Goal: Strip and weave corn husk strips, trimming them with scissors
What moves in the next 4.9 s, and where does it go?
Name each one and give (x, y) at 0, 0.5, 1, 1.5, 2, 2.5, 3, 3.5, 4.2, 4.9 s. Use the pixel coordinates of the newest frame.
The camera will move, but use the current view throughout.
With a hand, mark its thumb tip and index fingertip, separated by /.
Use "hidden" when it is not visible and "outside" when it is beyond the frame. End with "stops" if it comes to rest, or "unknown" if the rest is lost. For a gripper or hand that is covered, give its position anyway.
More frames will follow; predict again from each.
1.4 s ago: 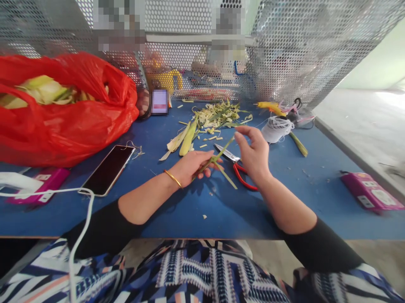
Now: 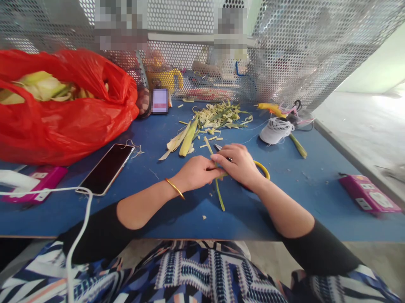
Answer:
woven green corn husk strips: (215, 173) (210, 157) (211, 154) (210, 153) (214, 153) (213, 153) (210, 152) (215, 155) (212, 151) (214, 154)
left hand: (224, 172)/(217, 184) (211, 154)/(214, 161) (213, 150)/(217, 151) (221, 152)/(212, 158) (222, 154)/(215, 158) (218, 157)/(214, 156) (213, 154)/(210, 153) (220, 163)/(219, 162) (215, 154)/(211, 152) (216, 158)/(209, 154)
right hand: (210, 156)/(216, 166) (220, 153)/(218, 158) (217, 153)/(212, 159) (205, 166)/(203, 169) (215, 155)/(214, 157) (213, 153)/(217, 158) (213, 159)/(208, 159) (219, 153)/(219, 158) (219, 152)/(219, 152) (217, 157)/(219, 162)

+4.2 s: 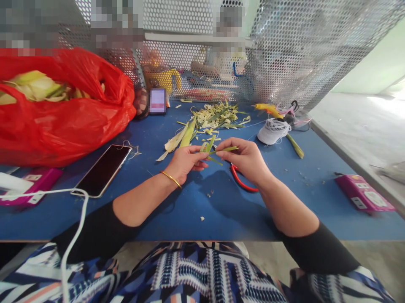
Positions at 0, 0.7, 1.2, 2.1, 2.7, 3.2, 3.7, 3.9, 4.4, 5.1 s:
woven green corn husk strips: (210, 151) (212, 155) (212, 157) (214, 159) (221, 173) (220, 173) (204, 149) (203, 151) (202, 148) (204, 152)
left hand: (213, 154)/(209, 152) (214, 158)/(207, 155) (213, 164)/(209, 159) (212, 166)/(218, 163) (225, 183)/(220, 183) (230, 180)/(222, 184) (214, 150)/(209, 155) (213, 150)/(208, 157) (216, 148)/(208, 155) (215, 150)/(208, 153)
right hand: (216, 153)/(217, 153) (215, 158)/(217, 163) (217, 160)/(219, 165) (217, 153)/(215, 150) (220, 147)/(222, 151) (219, 149)/(222, 154) (218, 144)/(222, 155) (204, 165)/(214, 175) (211, 157)/(207, 158) (202, 174)/(200, 182)

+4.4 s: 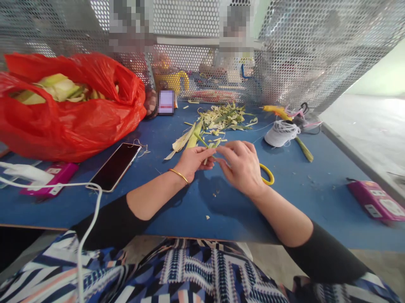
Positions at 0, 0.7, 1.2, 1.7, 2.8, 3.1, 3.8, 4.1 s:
woven green corn husk strips: (209, 148) (211, 152) (211, 153) (210, 154) (220, 165) (221, 164) (221, 170) (215, 150)
left hand: (223, 149)/(214, 155) (222, 151)/(215, 153) (220, 153)/(216, 151) (218, 146)/(216, 154) (229, 163)/(226, 171) (225, 160)/(226, 168) (232, 172)/(228, 178) (222, 154)/(222, 153)
right hand: (218, 157)/(214, 158) (209, 173)/(206, 181) (206, 180)/(202, 188) (217, 158)/(221, 166) (225, 149)/(231, 158) (233, 140)/(233, 144) (219, 152)/(225, 160) (231, 145)/(230, 155)

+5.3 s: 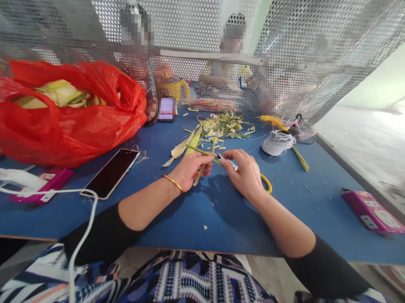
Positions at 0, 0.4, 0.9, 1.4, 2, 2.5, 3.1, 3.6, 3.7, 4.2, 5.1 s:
woven green corn husk strips: (211, 157) (212, 160) (217, 169) (218, 185) (218, 173) (213, 160) (213, 161) (218, 180) (216, 178) (213, 164) (216, 161)
left hand: (218, 157)/(215, 158) (214, 162)/(215, 163) (225, 172)/(220, 175) (229, 183)/(223, 194) (223, 165)/(224, 177) (218, 154)/(220, 157) (216, 160)/(219, 161) (221, 178)/(216, 190) (218, 173)/(215, 185) (214, 162)/(220, 166) (220, 163)/(222, 160)
right hand: (220, 159)/(221, 163) (212, 171)/(221, 183) (219, 158)/(223, 168) (216, 164)/(218, 169) (228, 149)/(227, 154) (214, 163)/(214, 167) (222, 161)/(220, 165) (220, 162)/(223, 168) (223, 161)/(223, 165) (219, 165)/(216, 172) (220, 163)/(216, 168)

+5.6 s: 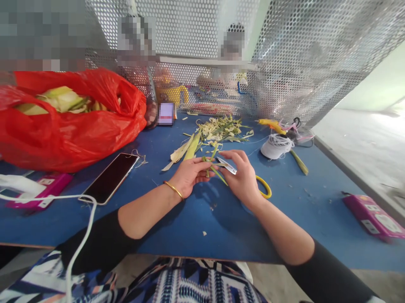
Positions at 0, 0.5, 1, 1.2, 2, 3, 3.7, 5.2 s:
woven green corn husk strips: (211, 163) (213, 166) (215, 169) (213, 165) (215, 167) (218, 175) (221, 182) (212, 165)
left hand: (214, 164)/(215, 162) (221, 172)/(220, 171) (223, 174)/(224, 174) (219, 170)/(220, 169) (216, 172)/(216, 168) unknown
right hand: (220, 166)/(216, 161) (218, 167)/(216, 173) (219, 166)/(223, 173) (219, 166)/(221, 168) (218, 170)/(222, 176) (217, 167)/(219, 174) (226, 163)/(226, 168) (210, 185)/(206, 196)

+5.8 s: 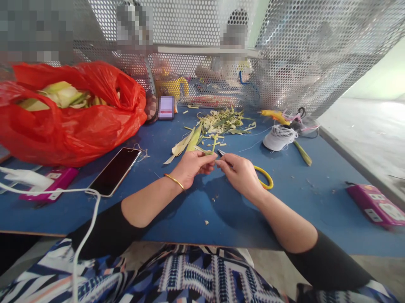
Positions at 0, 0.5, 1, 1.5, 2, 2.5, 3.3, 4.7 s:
woven green corn husk strips: (213, 154) (217, 160) (217, 166) (220, 173) (220, 173) (215, 153) (213, 152) (217, 165)
left hand: (217, 155)/(216, 159) (220, 155)/(217, 162) (223, 166)/(220, 170) (229, 167)/(223, 179) (227, 172)/(223, 179) (222, 156)/(222, 152) (214, 152)/(217, 152) (222, 168)/(220, 172)
right hand: (218, 160)/(222, 169) (221, 150)/(221, 161) (223, 153)/(227, 162) (222, 154)/(221, 158) (222, 155)/(225, 161) (209, 167)/(215, 179) (222, 155)/(223, 161) (222, 152)/(225, 160)

